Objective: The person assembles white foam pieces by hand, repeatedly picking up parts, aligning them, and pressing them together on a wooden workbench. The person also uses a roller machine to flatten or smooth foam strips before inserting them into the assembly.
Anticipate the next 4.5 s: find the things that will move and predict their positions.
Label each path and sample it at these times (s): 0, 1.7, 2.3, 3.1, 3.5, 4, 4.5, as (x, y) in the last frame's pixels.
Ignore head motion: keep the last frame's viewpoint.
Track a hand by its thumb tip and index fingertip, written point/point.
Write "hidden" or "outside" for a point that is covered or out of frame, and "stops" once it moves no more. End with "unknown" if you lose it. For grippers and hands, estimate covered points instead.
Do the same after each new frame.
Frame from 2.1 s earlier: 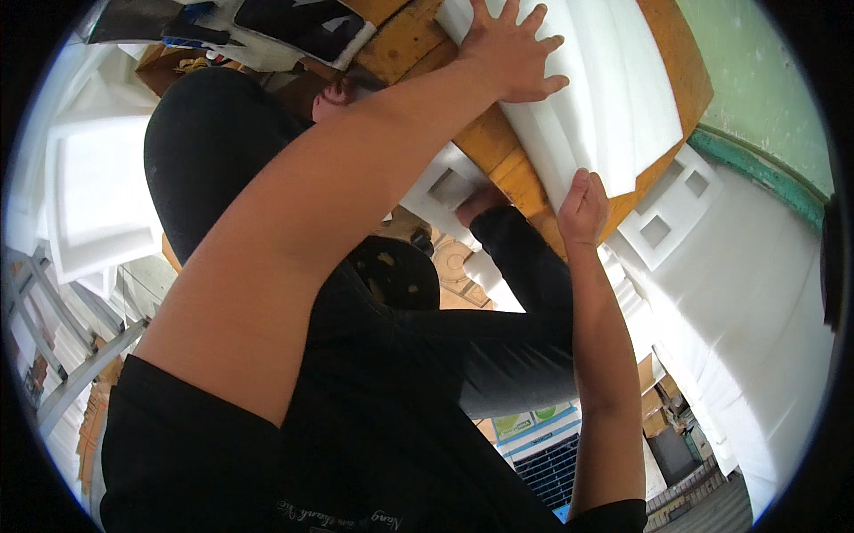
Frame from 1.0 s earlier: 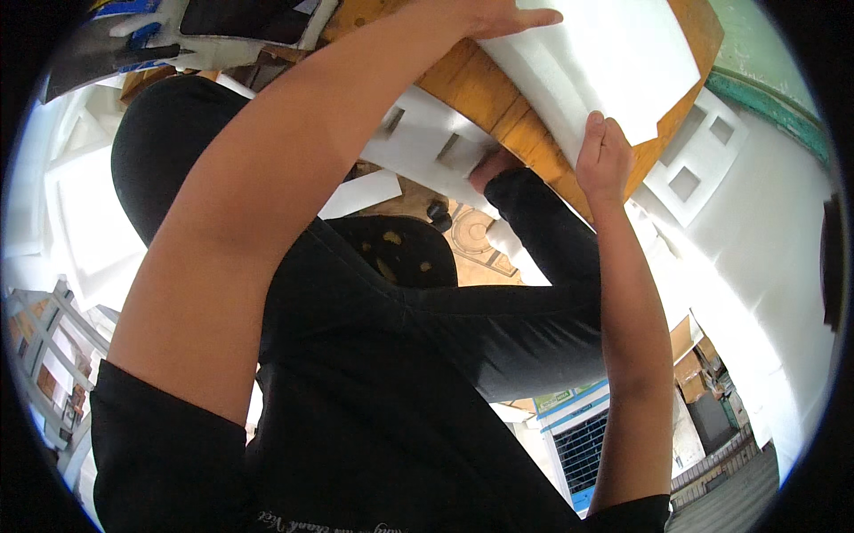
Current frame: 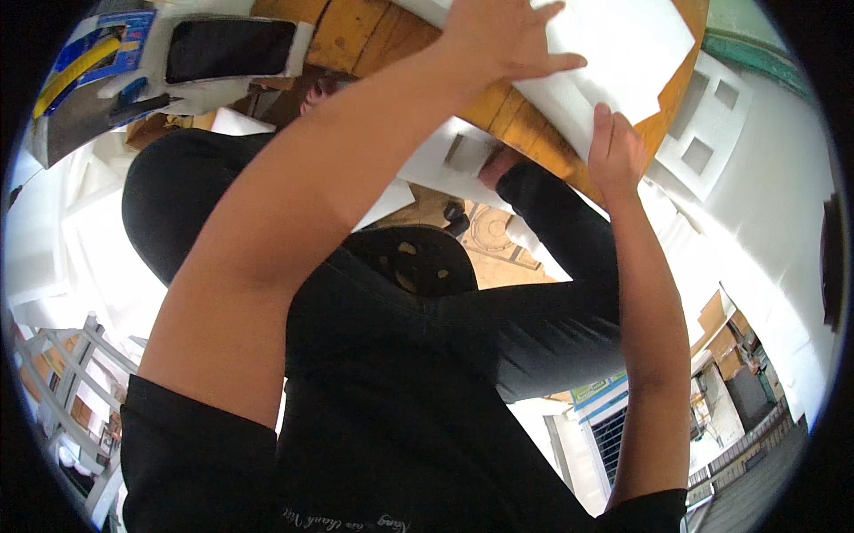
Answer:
white foam panel with raised edge: (607, 47) (620, 86) (585, 27) (601, 7) (538, 25) stops
long white foam strip: hidden hidden (775, 178) outside hidden hidden hidden
left hand: (577, 55)/outside (523, 84)/(575, 77) (457, 19)/(492, 13) (444, 136)/(479, 77) outside unknown

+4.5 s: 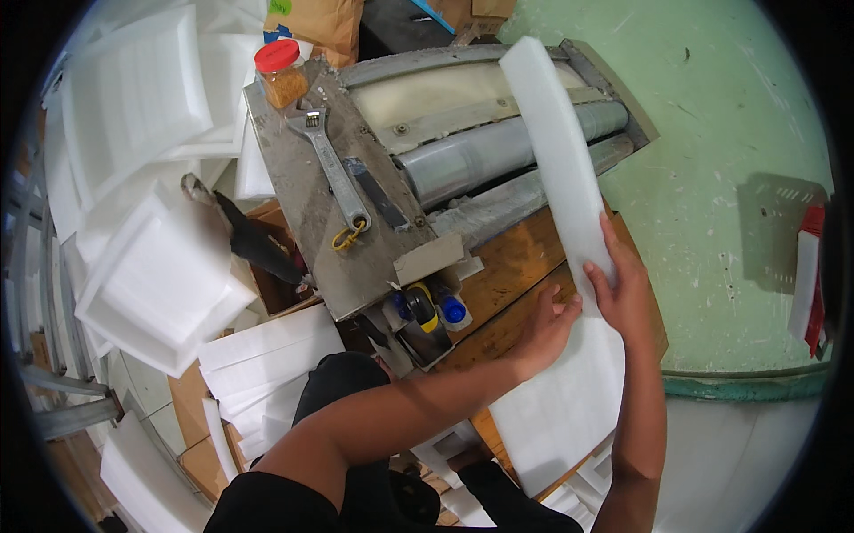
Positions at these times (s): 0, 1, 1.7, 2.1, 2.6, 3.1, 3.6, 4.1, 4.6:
white foam panel with raised edge: (560, 400) (560, 400) (580, 389) (566, 402) (573, 393) (561, 388) (555, 390) (577, 388) (575, 390)
long white foam strip: (563, 167) (522, 62) (677, 152) (603, 232) (570, 112) (674, 307) (597, 397) (538, 422) (529, 421)
left hand: (577, 298)/(553, 289) (584, 351)/(566, 327) (529, 435)/(539, 415) (515, 430)/(524, 414) (518, 426)/(529, 408) (490, 396)/(510, 382) (501, 353)/(520, 332) (531, 376)/(518, 346) (528, 373)/(523, 339)
right hand: (591, 264)/(604, 212) (528, 63)/(544, 34) (698, 236)/(675, 205) (641, 327)/(655, 289) (609, 184)/(608, 149) (679, 378)/(639, 342) (582, 470)/(600, 446) (550, 477)/(563, 455) (551, 475)/(561, 452)

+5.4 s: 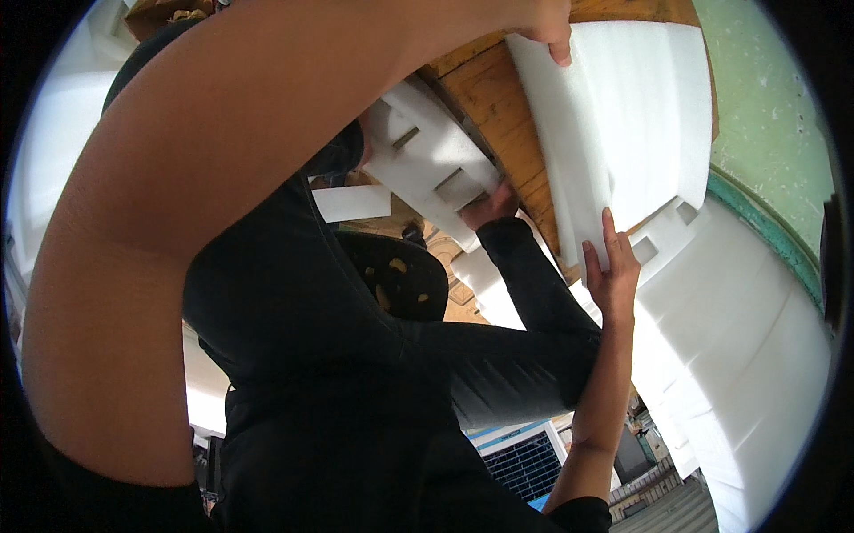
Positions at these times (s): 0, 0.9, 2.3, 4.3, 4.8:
long white foam strip: (571, 153) (569, 149) (570, 163) (564, 203) (578, 201)
left hand: (553, 60)/(538, 26) (562, 63)/(542, 19) (556, 55)/(539, 5) unknown
right hand: (590, 244)/(604, 208) (578, 236)/(593, 202) (566, 241)/(599, 213) (572, 258)/(589, 248) (574, 245)/(596, 226)

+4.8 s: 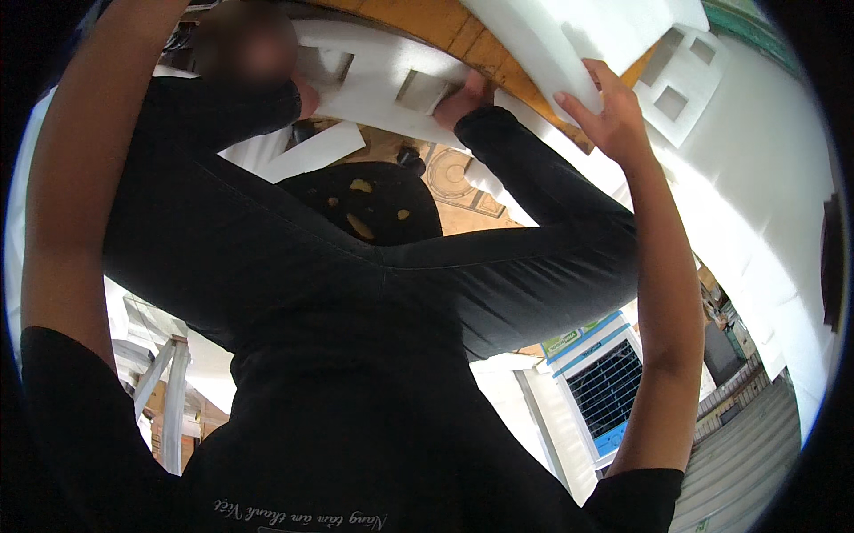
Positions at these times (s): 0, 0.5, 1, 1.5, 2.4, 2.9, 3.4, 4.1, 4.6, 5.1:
white foam panel with raised edge: (614, 24) (614, 24) (623, 25) outside outside outside outside outside outside hidden
long white foam strip: (527, 37) (513, 35) (500, 6) outside outside outside outside (459, 3) outside (817, 325)
right hand: (561, 95)/(580, 66) (538, 88)/(557, 70) (537, 83)/(561, 63) (481, 10)/(510, 3) outside outside outside outside (630, 39)/(614, 36) (771, 362)/(787, 299)

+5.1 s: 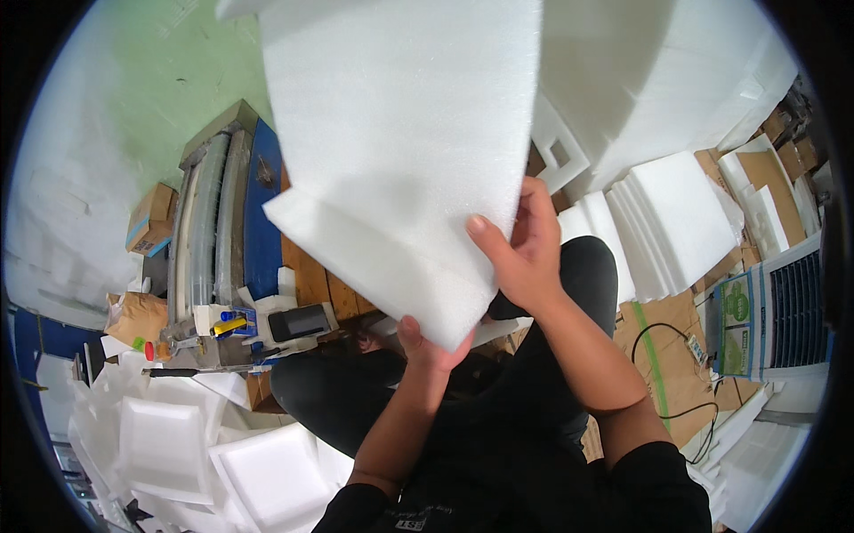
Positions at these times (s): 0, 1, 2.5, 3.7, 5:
white foam panel with raised edge: (400, 120) (417, 151) (355, 130) (419, 147) (420, 206)
long white foam strip: (374, 266) (295, 360) (317, 327) (369, 246) (348, 226)
left hand: (398, 319)/(432, 247) (442, 428)/(477, 320) (338, 381)/(378, 286) (269, 321)/(294, 303) (409, 292)/(415, 260)
right hand: (467, 230)/(492, 189) (469, 452)/(527, 310) (521, 399)/(566, 265) (470, 303)/(476, 270) (584, 286)/(600, 278)

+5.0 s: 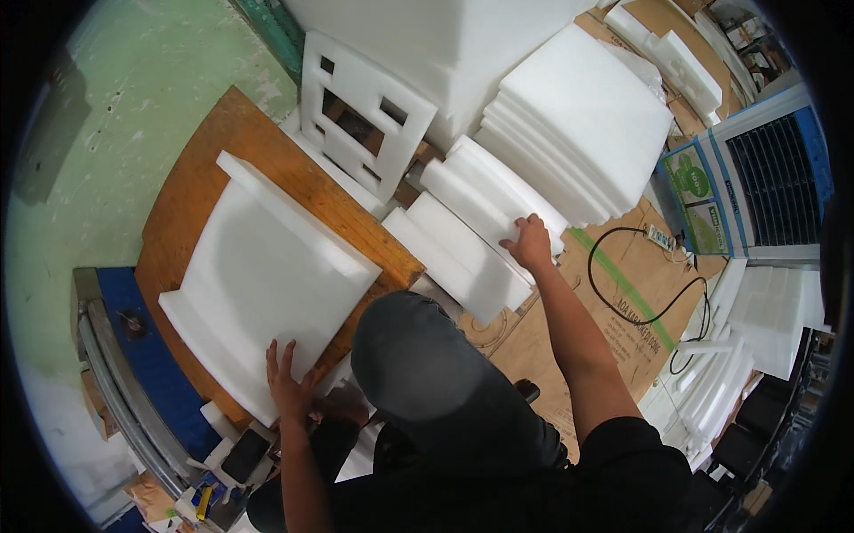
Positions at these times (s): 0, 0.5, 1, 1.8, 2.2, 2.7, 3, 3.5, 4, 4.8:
white foam panel with raised edge: (264, 280) (267, 281) (253, 313) (230, 372) (225, 384) (225, 377) (220, 364) (232, 365) (236, 360) (233, 340)
long white foam strip: (213, 357) (216, 364) (211, 355) (228, 388) (210, 381) (221, 379) (211, 369) (219, 370) (216, 362) (228, 354)
white foam strip: (460, 247) (466, 235) (240, 239) (141, 392) (124, 411) (109, 414) (72, 406) (130, 381) (97, 404) (90, 414)
white foam strip: hidden (451, 251) (240, 270) (237, 303) stops
left hand: (310, 375)/(293, 343) (316, 371)/(299, 340) (321, 379)/(303, 346) (297, 426)/(285, 405) (284, 430)/(283, 418) (280, 423)/(280, 412) (288, 413)/(282, 398) (299, 409)/(293, 393) (298, 402)/(291, 386) (285, 383)/(269, 359)
right hand: (500, 248)/(517, 228) (477, 282)/(492, 258) (276, 243)/(273, 209) (150, 393)/(126, 399) (131, 421)/(113, 427) (109, 432)/(93, 429) (82, 429)/(63, 418) (131, 388)/(114, 396) (105, 426)/(87, 418) (86, 438)/(88, 428)

